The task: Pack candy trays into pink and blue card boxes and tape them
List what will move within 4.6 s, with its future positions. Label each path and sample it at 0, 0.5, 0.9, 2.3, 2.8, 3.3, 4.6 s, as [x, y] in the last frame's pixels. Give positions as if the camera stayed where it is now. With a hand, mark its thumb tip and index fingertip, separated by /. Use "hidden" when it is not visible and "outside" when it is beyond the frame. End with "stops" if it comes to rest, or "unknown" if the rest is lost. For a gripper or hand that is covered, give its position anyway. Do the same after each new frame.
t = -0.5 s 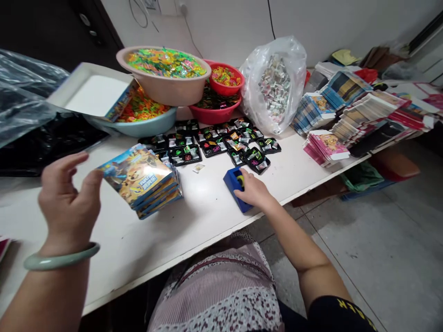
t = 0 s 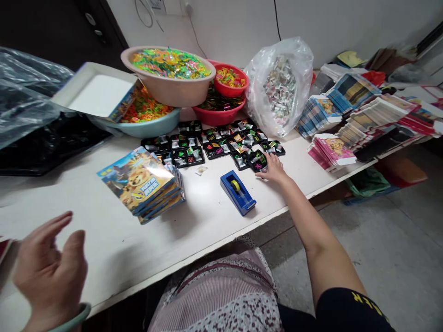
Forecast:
black candy tray: [258, 161] [271, 169] [273, 174] hidden hidden [277, 175] [277, 175]
pink card box: hidden hidden outside outside outside [201, 230] [199, 242]
right hand: [256, 174]/[265, 153] [273, 181]/[272, 158] [265, 176]/[263, 160] unknown

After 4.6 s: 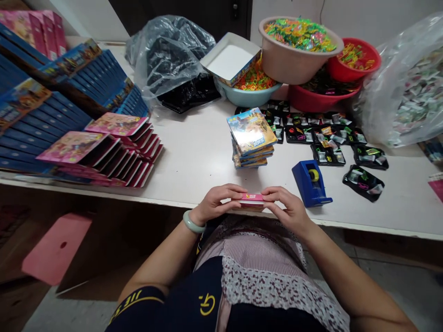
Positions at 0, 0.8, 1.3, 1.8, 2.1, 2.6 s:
pink card box: [252, 200] [252, 187] [252, 186] [254, 185] [257, 187] [267, 185]
left hand: [240, 204]/[246, 200] [252, 190]/[259, 185] [254, 188]/[260, 183] [253, 188]/[262, 183] [256, 191]/[264, 186] [264, 194]/[278, 183]
right hand: [265, 205]/[262, 201] [337, 191]/[333, 189] [325, 193]/[321, 194] [325, 202]/[321, 207] [317, 210]/[312, 212] [269, 188]/[272, 170]

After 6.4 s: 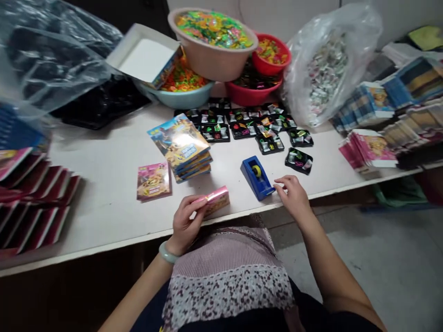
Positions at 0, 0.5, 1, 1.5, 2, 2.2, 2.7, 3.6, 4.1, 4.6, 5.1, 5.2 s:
pink card box: [213, 201] [216, 202] [217, 201] [216, 205] [224, 198] [214, 206] [154, 183] stops
pink card box: [10, 163] [10, 163] [10, 163] [10, 163] [10, 163] [10, 163] [10, 163] outside [184, 241] [209, 214] [206, 218] [205, 220]
left hand: [203, 208]/[206, 202] [205, 206]/[208, 200] [207, 208]/[210, 202] [210, 211]/[213, 206] [215, 212]/[224, 198] [195, 216]/[198, 205] [131, 177]/[125, 169] outside [153, 235]/[162, 223] [195, 207]/[195, 205] [199, 209]/[199, 207] [198, 212]/[199, 212]
right hand: [273, 185]/[271, 183] [273, 192]/[270, 193] [273, 202]/[272, 208] [272, 214]/[269, 217] [221, 203]/[225, 180] [220, 209]/[223, 187] [188, 236]/[184, 230] [192, 250]/[189, 245] [202, 232]/[202, 214] [225, 200]/[224, 197] [218, 206]/[219, 205] [218, 207]/[218, 208]

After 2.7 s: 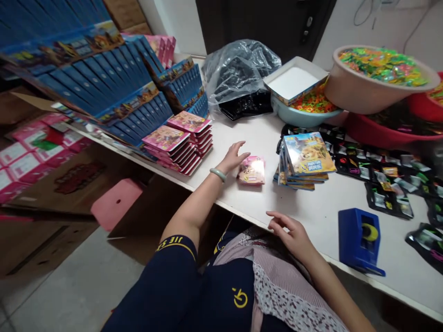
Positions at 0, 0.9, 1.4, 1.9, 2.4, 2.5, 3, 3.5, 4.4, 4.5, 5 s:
pink card box: [166, 137] [162, 138] [286, 226] [301, 219] [301, 221] [300, 222] [302, 218] [314, 216] [314, 221] [314, 220] [301, 216]
left hand: [247, 153]/[245, 146] [160, 149]/[166, 146] [269, 205]/[276, 201] [294, 205]/[292, 203] [300, 209]/[299, 208] [300, 211]/[298, 212] [298, 214]/[304, 208] [304, 213]/[313, 213] [310, 222]/[319, 218] [310, 224]/[327, 217] [290, 215]/[303, 210]
right hand: [272, 224]/[266, 216] [268, 237]/[262, 230] [288, 230]/[301, 215] [324, 219]/[323, 215] [319, 219]/[318, 218] [319, 220]/[317, 221] [327, 237]/[332, 220] [379, 253]/[373, 251] [340, 245]/[331, 237] [330, 231]/[324, 216] [313, 226]/[320, 204]

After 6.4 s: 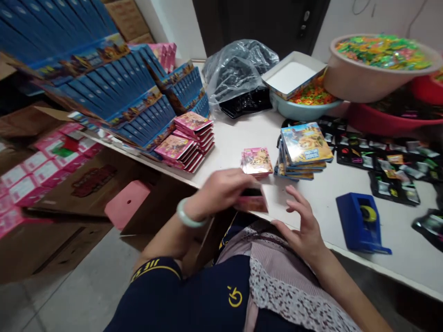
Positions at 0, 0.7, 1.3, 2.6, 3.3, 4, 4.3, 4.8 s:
pink card box: [249, 196] [299, 203] [296, 206] [292, 206] [310, 202] stops
left hand: [245, 184]/[256, 184] [288, 193]/[292, 189] [286, 203]/[294, 200] [278, 206]/[288, 202] [293, 199]/[304, 196] [295, 200]/[304, 196] [298, 205]/[306, 202] [302, 208]/[321, 202]
right hand: [277, 220]/[284, 203] [319, 204]/[317, 197] [315, 216]/[309, 213] [302, 218]/[303, 210] [392, 236]/[384, 237] [373, 244]/[367, 249] [358, 243]/[350, 244] [310, 203]/[320, 187]

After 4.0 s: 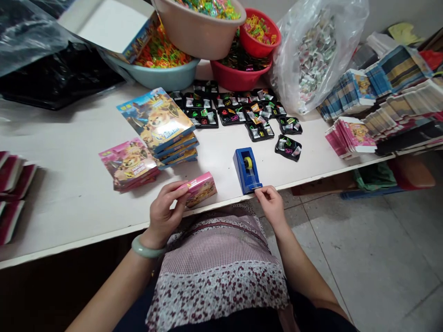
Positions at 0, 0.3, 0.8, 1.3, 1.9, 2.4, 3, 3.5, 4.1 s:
pink card box: [199, 190] [199, 192] [203, 187] [108, 171] [123, 165] stops
pink card box: outside outside outside outside outside [173, 204] [187, 203] [186, 207] [195, 193]
left hand: [187, 196]/[189, 190] [192, 200]/[193, 194] [194, 202]/[204, 187] [80, 158]/[85, 154] outside [159, 206]/[149, 189] [177, 206]/[176, 197] [177, 209]/[179, 205] [185, 202]/[185, 197]
right hand: [257, 190]/[257, 194] [245, 199]/[242, 203] [201, 191]/[208, 168] [195, 216]/[191, 208] [186, 231]/[184, 225] [197, 198]/[196, 184] [204, 196]/[204, 190] [202, 202]/[198, 201] [240, 194]/[239, 184]

